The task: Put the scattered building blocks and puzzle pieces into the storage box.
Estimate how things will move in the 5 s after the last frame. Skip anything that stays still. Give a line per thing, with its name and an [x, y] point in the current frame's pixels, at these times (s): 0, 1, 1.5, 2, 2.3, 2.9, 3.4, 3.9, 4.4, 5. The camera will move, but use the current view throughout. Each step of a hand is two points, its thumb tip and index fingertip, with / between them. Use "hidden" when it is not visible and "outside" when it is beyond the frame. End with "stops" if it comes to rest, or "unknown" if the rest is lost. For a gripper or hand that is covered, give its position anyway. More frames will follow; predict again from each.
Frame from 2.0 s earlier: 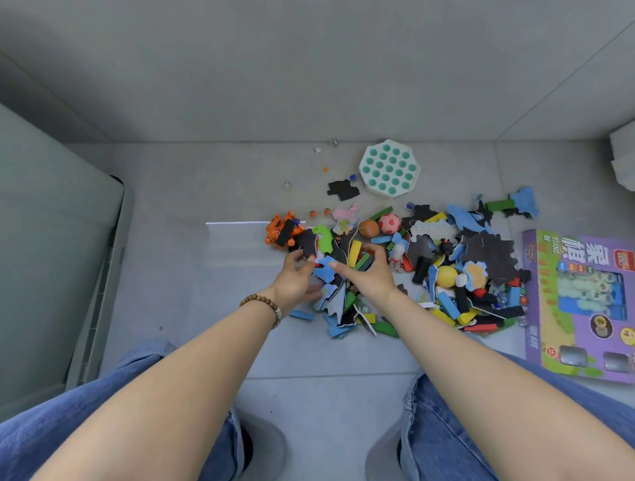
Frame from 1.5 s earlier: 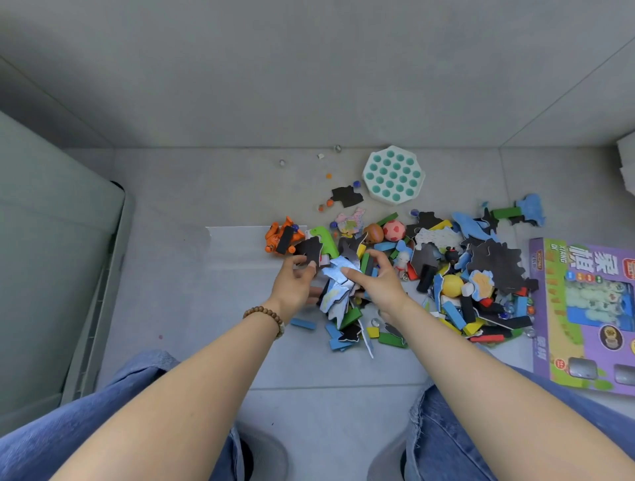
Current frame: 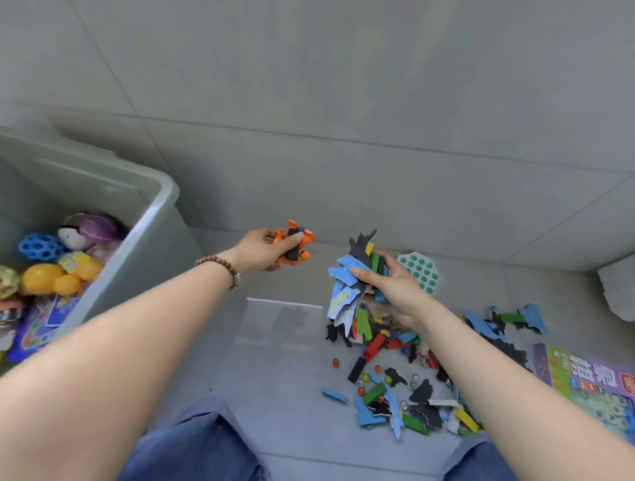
orange toy tiger: [293, 243] outside outside hidden hidden hidden hidden hidden hidden hidden
bunch of blue puzzle pieces and blocks: [354, 286] [81, 293] [81, 293] hidden hidden hidden hidden hidden hidden hidden
left hand: [303, 234]/[303, 243] outside [182, 227]/[168, 199] [366, 333]/[346, 308] [377, 379]/[367, 358] [375, 427]/[364, 373] [351, 365]/[341, 339] [343, 363]/[343, 361] [337, 349]/[338, 357] [336, 347]/[343, 361]
right hand: [352, 269]/[358, 255] [60, 254]/[71, 206] [295, 226]/[313, 176] [453, 357]/[472, 329] [419, 398]/[426, 385] [393, 411]/[410, 390] [396, 391]/[403, 375] [373, 374]/[383, 365] [369, 364]/[370, 359] [364, 371]/[367, 359]

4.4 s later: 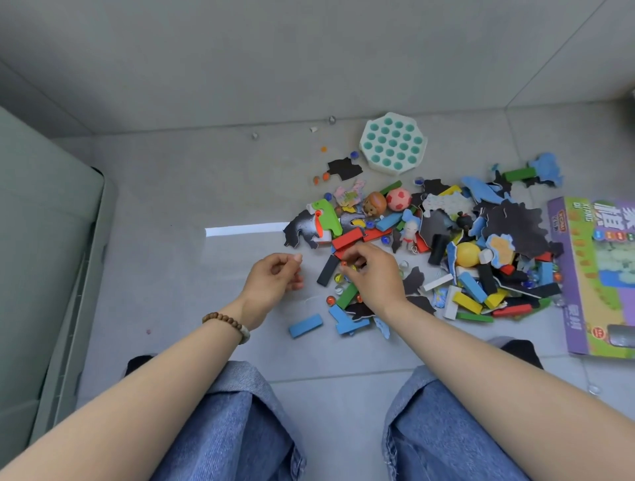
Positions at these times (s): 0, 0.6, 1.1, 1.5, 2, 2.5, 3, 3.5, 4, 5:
handful of mostly orange and yellow marbles: [286, 273] [291, 281] [278, 295] [275, 288] [245, 295] [306, 283] [331, 278] [344, 278] [316, 284] [326, 285]
left hand: [298, 255]/[301, 264] [296, 252]/[306, 268] [286, 263]/[296, 276] [272, 256]/[295, 272] [252, 263]/[252, 293] [303, 245]/[328, 266] [334, 239]/[349, 264] [342, 242]/[369, 255] [329, 249]/[328, 275] [342, 255]/[344, 276]
right hand: [343, 265]/[343, 259] [334, 273]/[337, 259] [331, 284]/[329, 271] [320, 269]/[319, 257] [293, 308]/[293, 292] [311, 269]/[315, 255] [394, 274]/[392, 260] [348, 272]/[345, 259] [356, 299]/[355, 287] [384, 297]/[384, 287]

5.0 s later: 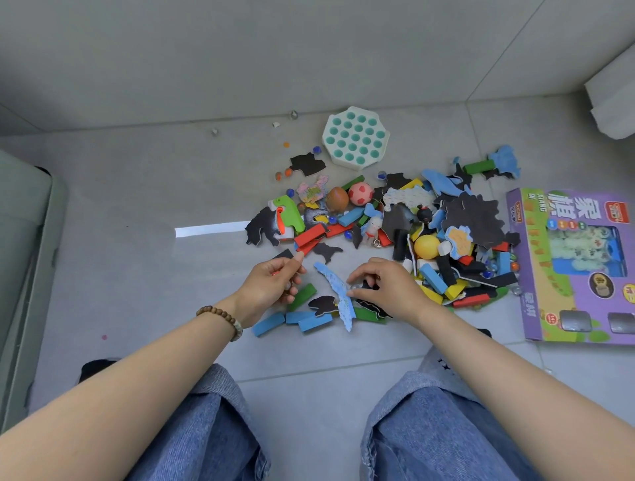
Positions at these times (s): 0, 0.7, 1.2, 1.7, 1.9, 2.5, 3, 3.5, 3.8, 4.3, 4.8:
handful of mostly orange and yellow marbles: [287, 283] [281, 274] [276, 263] [262, 250] [240, 233] [231, 214] [233, 199] [230, 199] [224, 196] [215, 189] outside
few blue and orange marbles: hidden hidden [345, 239] [337, 217] [322, 184] [304, 193] [301, 164] [290, 170] [286, 171] [297, 153] hidden
left hand: [303, 251]/[305, 273] [292, 244]/[297, 261] [289, 230]/[294, 249] [276, 215]/[281, 236] [249, 200]/[256, 219] [237, 182]/[243, 199] [237, 166]/[245, 184] [236, 166]/[241, 184] [230, 164]/[235, 182] [219, 155]/[227, 175] outside
right hand: [347, 292]/[347, 282] [341, 233]/[343, 236] [336, 236]/[341, 236] [312, 209]/[314, 209] [295, 181]/[299, 176] [285, 189]/[292, 188] [287, 135]/[292, 155] [272, 177]/[278, 169] [271, 179]/[278, 173] [268, 156]/[276, 157] unknown

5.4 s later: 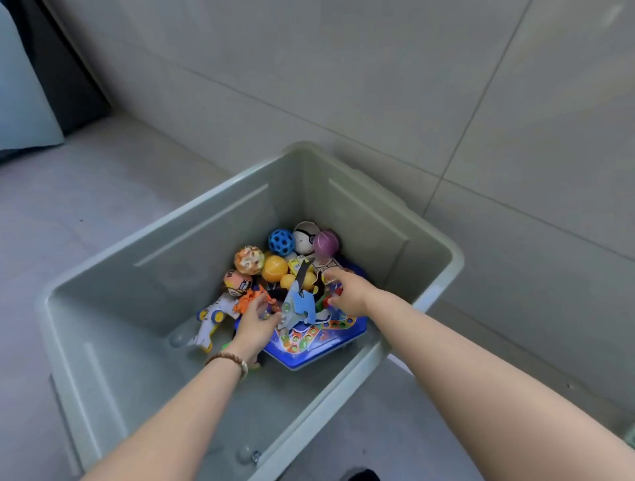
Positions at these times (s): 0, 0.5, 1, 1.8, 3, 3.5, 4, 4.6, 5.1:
black puzzle piece: [591, 445] [591, 445] [591, 445] [591, 445] [591, 445] [591, 445] [593, 443] outside outside
few clear and blue marbles: hidden hidden hidden [513, 354] [577, 411] [570, 429] [548, 421] [571, 441] outside
left hand: [280, 314]/[268, 295] [406, 245]/[381, 213] [564, 371]/[542, 334] [516, 362]/[517, 354] [578, 384]/[602, 406] [581, 408]/[590, 427] [556, 397]/[563, 421] [595, 431]/[601, 435] [625, 462]/outside
right hand: [328, 299]/[322, 272] [510, 273]/[506, 235] outside [594, 405]/[602, 387] [619, 412]/[616, 407] [609, 443]/[608, 436] [593, 445]/[598, 425] outside outside

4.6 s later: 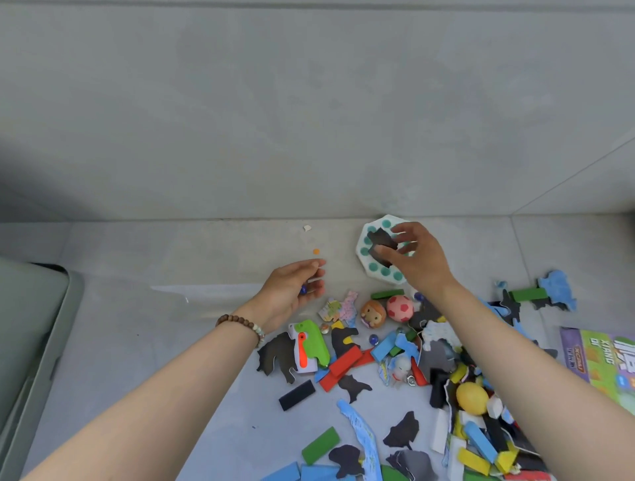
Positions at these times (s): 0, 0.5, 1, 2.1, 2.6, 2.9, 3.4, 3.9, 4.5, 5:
mint octagonal tray with holes: [385, 249] [385, 249] [385, 249] [385, 249] [389, 248] [393, 243] [168, 112] outside outside outside
black puzzle piece: [383, 246] [387, 243] [387, 243] [387, 243] [387, 239] [394, 231] [102, 49] outside outside outside
small pink soccer ball: [400, 307] [400, 307] [327, 304] [341, 275] [351, 274] [353, 268] outside outside hidden hidden
brown round animal-head toy: [373, 313] [373, 313] [373, 313] [421, 248] [414, 245] [421, 239] outside outside outside hidden
green rectangular block: [387, 294] [387, 294] [387, 294] [417, 267] [428, 252] [435, 248] outside outside outside hidden
few clear and blue marbles: [303, 289] [335, 307] [330, 322] [335, 289] [345, 287] [346, 282] outside hidden hidden hidden
left hand: [316, 264]/[327, 263] [345, 276]/[362, 287] [336, 275]/[343, 294] [355, 254]/[353, 267] [363, 251]/[365, 250] [365, 245]/[372, 233] outside/[1, 116] outside outside [132, 233]/[113, 177]
right hand: [376, 246]/[389, 234] [397, 319]/[396, 291] [382, 300]/[385, 281] [412, 240]/[420, 241] [402, 241]/[415, 239] [410, 236]/[420, 236] outside outside outside [407, 271]/[415, 203]

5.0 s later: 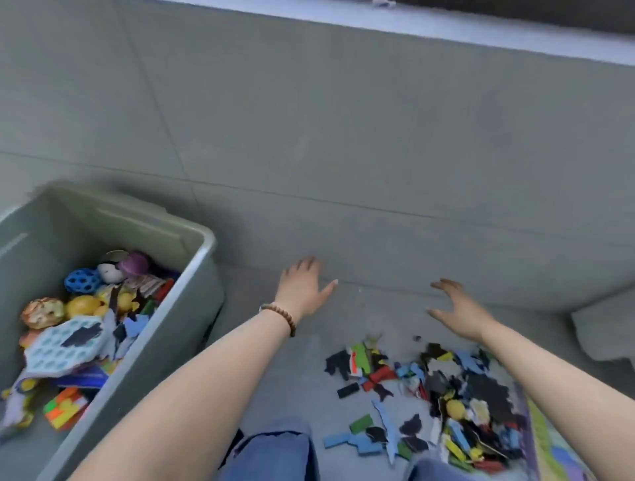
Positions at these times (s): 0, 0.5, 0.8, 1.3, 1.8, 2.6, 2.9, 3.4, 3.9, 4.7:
green toy with black puzzle pieces: [354, 360] [354, 360] [355, 361] [356, 363] [360, 368] [331, 295] [167, 267] [115, 320] [115, 320] hidden
left hand: [335, 277]/[319, 256] [363, 353]/[348, 327] [362, 376]/[349, 341] [363, 366]/[356, 345] [366, 368]/[360, 356] [332, 288]/[326, 288] [150, 252]/[154, 260] [63, 300]/[57, 305] [226, 294]/[208, 268] [278, 418]/[269, 392]
right hand: [425, 308]/[429, 283] [393, 348]/[397, 329] [371, 373]/[376, 347] [369, 362]/[376, 344] [370, 364]/[374, 353] [340, 285]/[338, 283] [166, 253]/[161, 253] [142, 257]/[147, 250] [351, 300]/[352, 285] [354, 442]/[359, 419]

